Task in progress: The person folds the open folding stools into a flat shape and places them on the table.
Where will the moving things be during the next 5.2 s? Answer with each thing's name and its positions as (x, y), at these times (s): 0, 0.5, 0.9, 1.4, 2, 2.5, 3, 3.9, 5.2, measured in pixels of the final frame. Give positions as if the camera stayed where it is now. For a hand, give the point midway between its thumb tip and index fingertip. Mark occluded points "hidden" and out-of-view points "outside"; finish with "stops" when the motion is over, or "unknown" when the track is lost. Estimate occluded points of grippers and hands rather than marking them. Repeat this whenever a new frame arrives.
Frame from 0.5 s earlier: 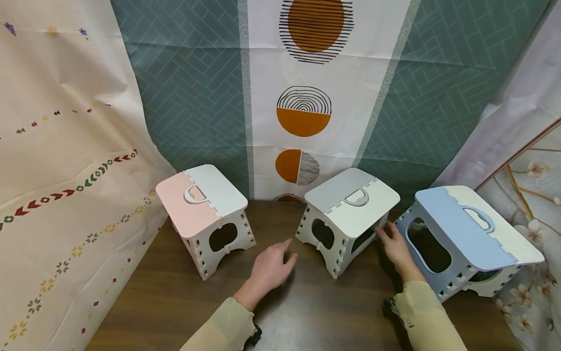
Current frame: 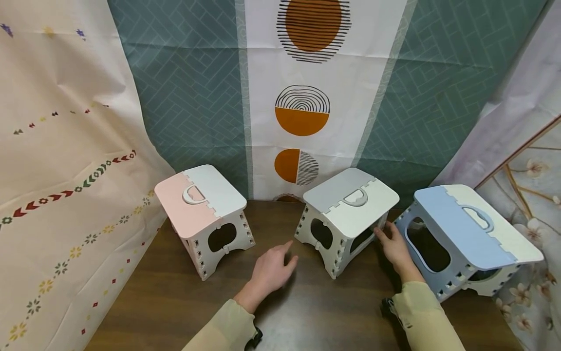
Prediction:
gray and white folding stool: (346, 219) (345, 219) (342, 220) (339, 223) (334, 224) (331, 225) (329, 225) stops
right hand: (377, 224) (376, 229) (372, 236) (367, 240) (358, 249) (354, 255) (350, 257) (349, 259) (346, 260)

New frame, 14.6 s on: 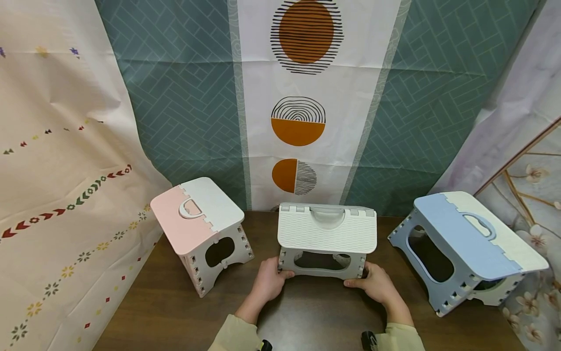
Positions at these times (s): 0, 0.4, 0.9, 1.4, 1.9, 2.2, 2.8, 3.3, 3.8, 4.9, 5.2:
left hand: (289, 274) (290, 273) (290, 273) (292, 275) (287, 271) (284, 261) (288, 265) (290, 269) (288, 266) (285, 266) (283, 267)

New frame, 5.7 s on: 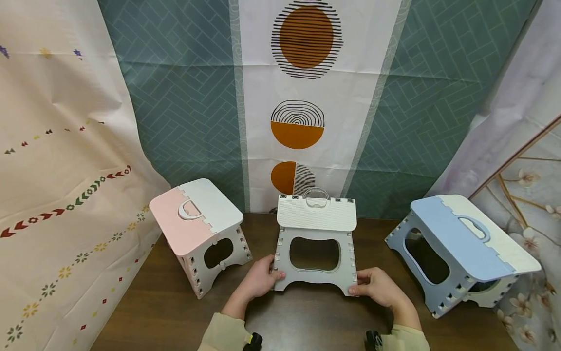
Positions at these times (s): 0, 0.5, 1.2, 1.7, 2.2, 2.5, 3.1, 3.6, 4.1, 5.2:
gray and white folding stool: (316, 242) (314, 245) (313, 250) (311, 255) stops
left hand: (280, 269) (280, 271) (280, 275) (278, 276) (277, 278) (275, 277) (278, 285) (278, 283) stops

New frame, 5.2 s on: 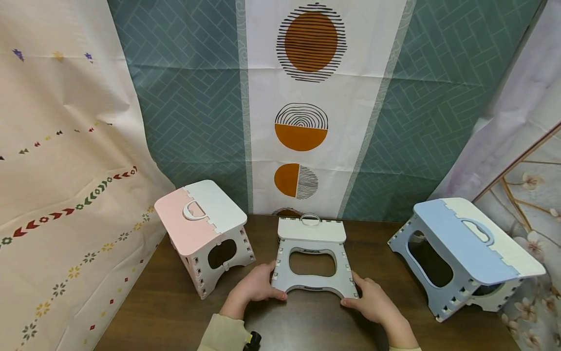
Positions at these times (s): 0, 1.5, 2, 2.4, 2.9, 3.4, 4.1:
left hand: (281, 281) (161, 235) (153, 235) (153, 230) (162, 224) (167, 225) (167, 228)
right hand: (344, 286) (349, 270) (353, 275) stops

